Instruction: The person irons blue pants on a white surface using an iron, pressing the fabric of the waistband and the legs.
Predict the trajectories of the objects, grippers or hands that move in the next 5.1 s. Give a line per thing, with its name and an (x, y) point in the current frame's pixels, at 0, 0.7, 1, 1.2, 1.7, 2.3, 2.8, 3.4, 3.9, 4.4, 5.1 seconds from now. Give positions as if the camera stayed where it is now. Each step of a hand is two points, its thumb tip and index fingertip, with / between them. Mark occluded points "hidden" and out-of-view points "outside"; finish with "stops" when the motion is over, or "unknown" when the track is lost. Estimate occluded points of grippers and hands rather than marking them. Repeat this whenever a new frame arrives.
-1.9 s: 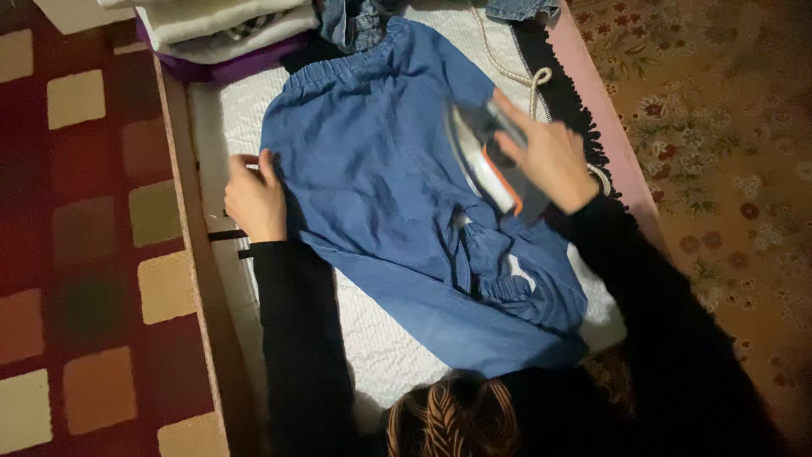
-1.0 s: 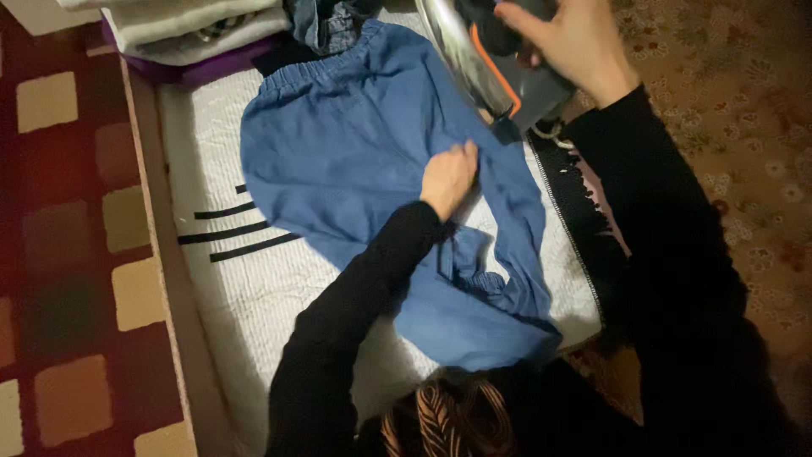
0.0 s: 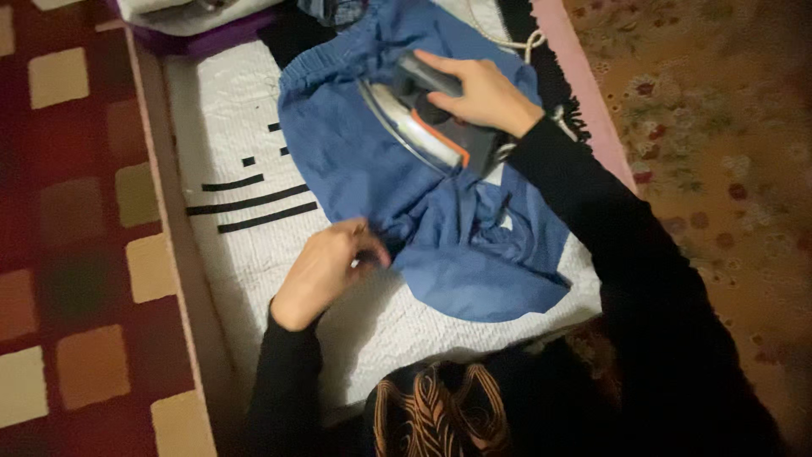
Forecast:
gray and orange clothes iron: (425, 121) (380, 123) (406, 155) (388, 145) (381, 193) (355, 204) (319, 159) (331, 185) (361, 218) (343, 151) (361, 95)
blue pants: (425, 171) (425, 175) (430, 175) (429, 176) (420, 180) (412, 178) stops
left hand: (367, 263)/(378, 252) (299, 114)/(275, 130) (294, 118)/(274, 128) (286, 115)/(273, 125) (253, 115)/(246, 126) (256, 116)/(246, 124) (255, 114)/(244, 119) (254, 115)/(246, 120) (252, 113)/(244, 117) (251, 110)/(243, 116) (277, 105)/(250, 92)
right hand: (430, 100)/(412, 50) (372, 95)/(356, 47) (410, 145)/(397, 99) (389, 131)/(374, 87) (385, 190)/(361, 146) (358, 200)/(336, 152) (311, 147)/(286, 93) (335, 181)/(307, 138) (368, 221)/(334, 185) (342, 138)/(317, 92) (363, 68)/(346, 19)

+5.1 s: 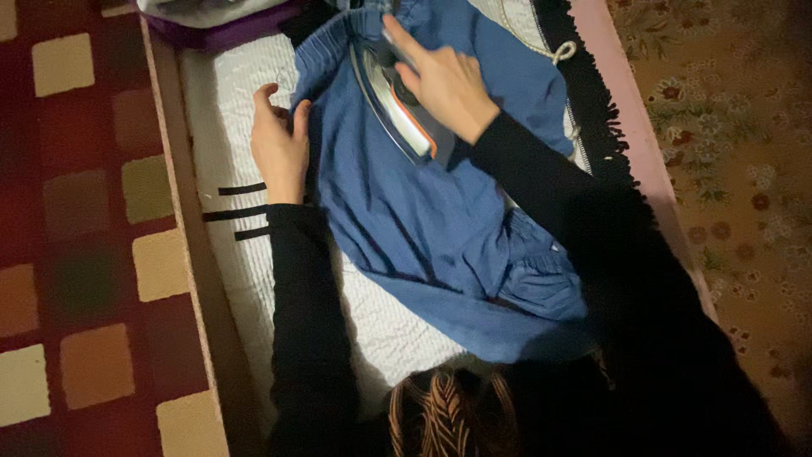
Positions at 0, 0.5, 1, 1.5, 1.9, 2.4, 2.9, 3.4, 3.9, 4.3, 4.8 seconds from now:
gray and orange clothes iron: (396, 96) (433, 170) (404, 124) (419, 158) (395, 157) (356, 145) (406, 198) (353, 167) (364, 185) (359, 174) (358, 161)
blue pants: (441, 180) (443, 174) (443, 173) (444, 173) (432, 171) (424, 172) stops
left hand: (303, 104)/(275, 89) (298, 127)/(277, 134) (300, 125)/(277, 129) (285, 126)/(266, 123) (254, 118)/(239, 122) (247, 115)/(237, 116) (246, 115)/(237, 119) (244, 124)/(234, 118) stops
right hand: (399, 67)/(386, 12) (439, 166)/(424, 103) (421, 143)/(417, 70) (443, 169)/(429, 110) (430, 169)/(402, 111) (389, 150)/(354, 96) (432, 221)/(401, 174) (384, 177)/(343, 129) (403, 193)/(363, 150) (402, 182)/(358, 135) (394, 169)/(360, 125)

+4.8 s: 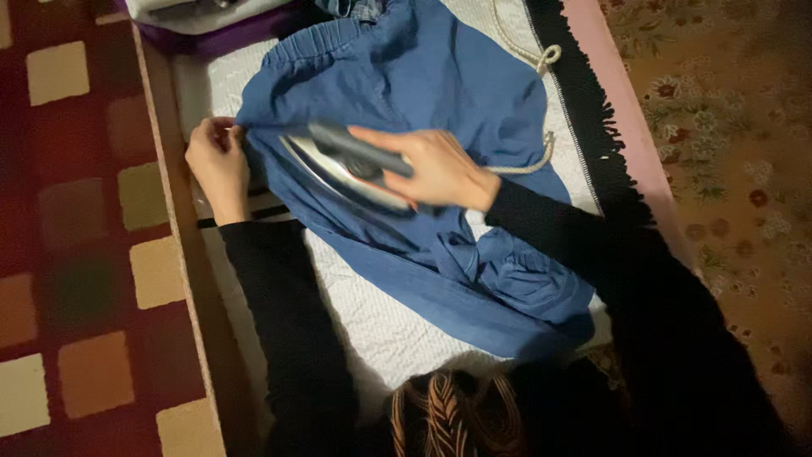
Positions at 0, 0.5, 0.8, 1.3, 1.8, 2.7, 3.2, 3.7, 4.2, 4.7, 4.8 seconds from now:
gray and orange clothes iron: (353, 168) (400, 189) (397, 184) (381, 141) (434, 100) (393, 148) (390, 147) (366, 137) (431, 185) (360, 147) (375, 155)
blue pants: (419, 178) (420, 177) (421, 176) (427, 176) (450, 171) (443, 170) (438, 169) (433, 169) (436, 165) (427, 164) (430, 167)
left hand: (235, 129)/(228, 127) (240, 128)/(231, 125) (238, 126)/(231, 122) (283, 125)/(244, 107) (336, 132)/(296, 104) (285, 121)/(274, 127) (290, 140)/(274, 142) (283, 145)/(264, 146) (276, 145)/(263, 147) (267, 140)/(256, 142) (267, 139)/(256, 141)
right hand: (389, 175)/(355, 131) (438, 201)/(403, 156) (440, 197)/(402, 153) (421, 153)/(385, 103) (468, 106)/(443, 48) (419, 152)/(397, 112) (417, 149)/(388, 109) (392, 136)/(364, 97) (462, 195)/(428, 162) (381, 150)/(351, 111) (402, 155)/(362, 119)

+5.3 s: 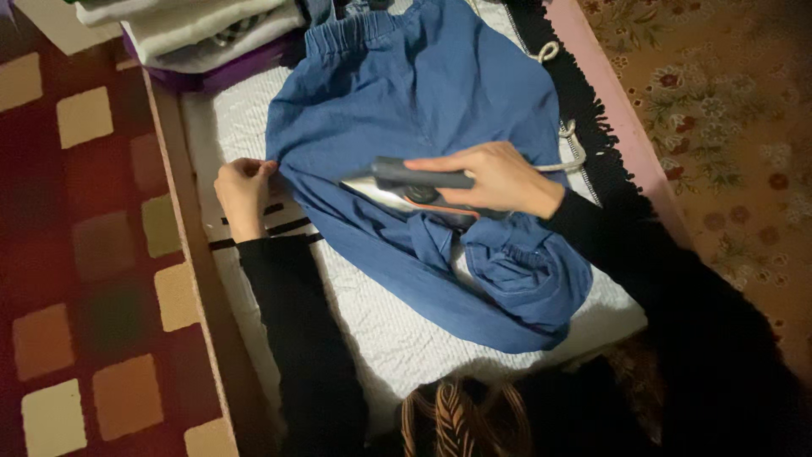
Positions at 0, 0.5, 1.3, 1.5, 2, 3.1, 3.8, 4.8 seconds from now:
gray and orange clothes iron: (414, 189) (375, 178) (351, 149) (380, 170) (398, 180) (396, 180) (403, 196) (418, 203)
left hand: (271, 164)/(261, 167) (268, 160)/(259, 164) (270, 159)/(261, 164) (271, 159)/(263, 164) (273, 159)/(262, 165) (287, 150)/(272, 151) (267, 147)/(262, 151) (282, 193)/(280, 197)
right hand: (440, 193)/(410, 165) (399, 182)/(362, 152) (370, 145)/(336, 110) (410, 171)/(374, 135) (431, 183)/(398, 153) (418, 185)/(390, 150) (431, 205)/(395, 174) (452, 208)/(415, 177)

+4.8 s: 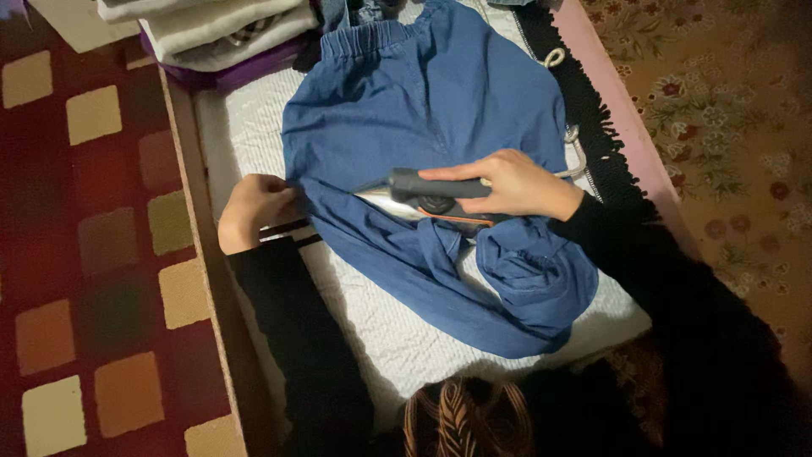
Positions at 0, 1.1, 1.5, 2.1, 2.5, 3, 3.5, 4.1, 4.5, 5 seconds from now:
gray and orange clothes iron: (429, 201) (432, 199) (377, 164) (399, 191) (358, 156) (413, 199) (350, 158) (398, 181) (363, 157) (405, 189)
left hand: (292, 191)/(290, 195) (289, 172)/(284, 178) (295, 163)/(282, 173) (284, 144)/(275, 157) stops
right hand: (462, 206)/(426, 174) (462, 205)/(428, 176) (403, 164)/(373, 127) (424, 201)/(392, 168) (375, 152)/(341, 112) (437, 206)/(404, 176) (366, 155)/(333, 118) (422, 188)/(396, 157) (389, 156)/(353, 121) (431, 195)/(398, 163)

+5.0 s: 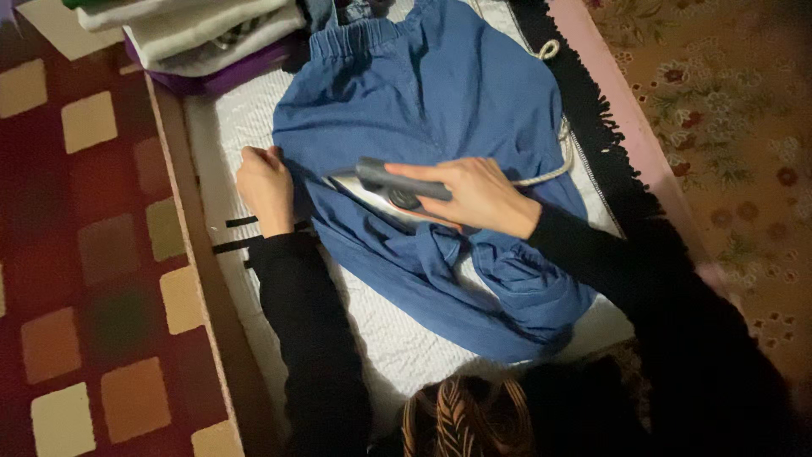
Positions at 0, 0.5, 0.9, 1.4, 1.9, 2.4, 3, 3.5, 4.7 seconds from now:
gray and orange clothes iron: (397, 193) (360, 172) (404, 192) (360, 169) (387, 183) (367, 165) (370, 151) (419, 177) (420, 109)
right hand: (424, 199)/(389, 167) (379, 170)/(348, 132) (426, 201)/(396, 163) (384, 167)/(345, 128) (412, 187)/(381, 146) (389, 163)/(355, 120) (396, 148)/(366, 107) (437, 179)/(419, 129) (431, 97)/(419, 47)

